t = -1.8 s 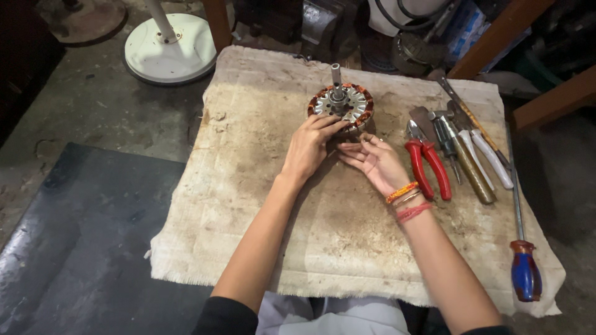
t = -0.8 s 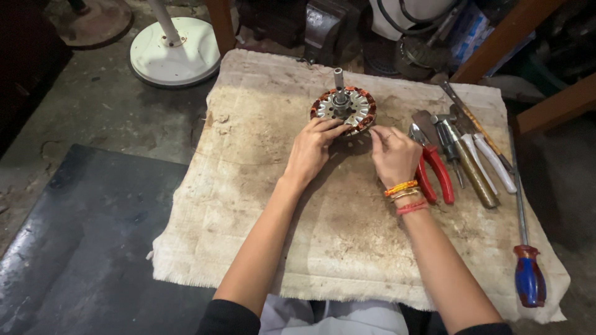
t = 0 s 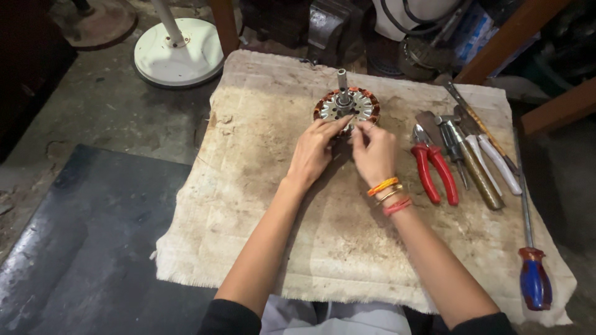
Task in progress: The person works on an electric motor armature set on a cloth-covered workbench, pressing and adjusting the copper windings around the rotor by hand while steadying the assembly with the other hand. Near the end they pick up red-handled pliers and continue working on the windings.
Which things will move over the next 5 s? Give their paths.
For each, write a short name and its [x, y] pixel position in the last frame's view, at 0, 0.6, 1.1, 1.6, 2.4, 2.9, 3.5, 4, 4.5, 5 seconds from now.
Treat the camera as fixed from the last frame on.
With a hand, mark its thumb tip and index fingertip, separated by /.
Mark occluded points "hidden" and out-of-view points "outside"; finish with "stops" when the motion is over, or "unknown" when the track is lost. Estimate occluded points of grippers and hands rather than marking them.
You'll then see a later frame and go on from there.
right hand: [355, 128]/[356, 126] [343, 149]/[343, 141] [352, 156]/[349, 147] [374, 146]/[375, 142] [362, 139]/[358, 128] [350, 141]/[350, 131] [352, 149]/[352, 141] [355, 153]/[353, 144] [369, 141]/[361, 140] [372, 143]/[373, 140]

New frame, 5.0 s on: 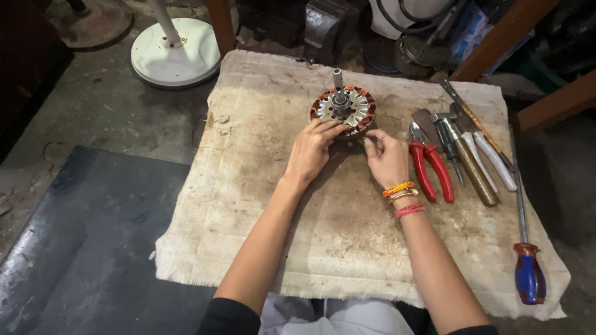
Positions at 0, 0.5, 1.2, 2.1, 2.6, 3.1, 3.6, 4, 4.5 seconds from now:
left hand: [327, 143]/[345, 124] [327, 142]/[345, 125] [325, 146]/[343, 124] [326, 142]/[345, 124] [327, 143]/[346, 123] [325, 143]/[346, 123] [326, 143]/[344, 118] [334, 148]/[349, 133] [282, 149]/[289, 139]
right hand: [369, 142]/[370, 138] [363, 153]/[356, 150] [350, 159]/[335, 144] [361, 145]/[364, 138] [366, 135]/[369, 134] [368, 130]/[366, 126] [351, 122]/[353, 121] [329, 173]/[328, 160] [445, 149]/[459, 143]

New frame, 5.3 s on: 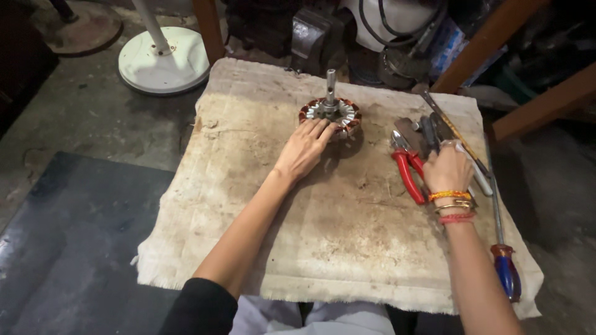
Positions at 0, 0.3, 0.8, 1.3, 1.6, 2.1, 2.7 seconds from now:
motor armature with copper windings: [331, 116] [341, 106] [341, 117] [342, 117] [340, 117] [345, 115] [346, 116]
red-handled pliers: [407, 165] [407, 165] [407, 165] [407, 165] [407, 165] [407, 165] [488, 52]
small black-handled screwdriver: [431, 140] [448, 121] [405, 64] [378, 62] [367, 64] [367, 60] [374, 67]
left hand: [321, 143]/[333, 122] [322, 122]/[337, 95] [328, 110]/[339, 91] [328, 110]/[339, 89] [333, 110]/[343, 85] [350, 101]/[351, 90] [349, 104]/[350, 94]
right hand: [432, 153]/[441, 150] [443, 140]/[453, 130] [387, 80]/[393, 70] [361, 81]/[374, 72] [355, 85]/[369, 73] [382, 148]/[405, 118] [454, 96]/[469, 69]

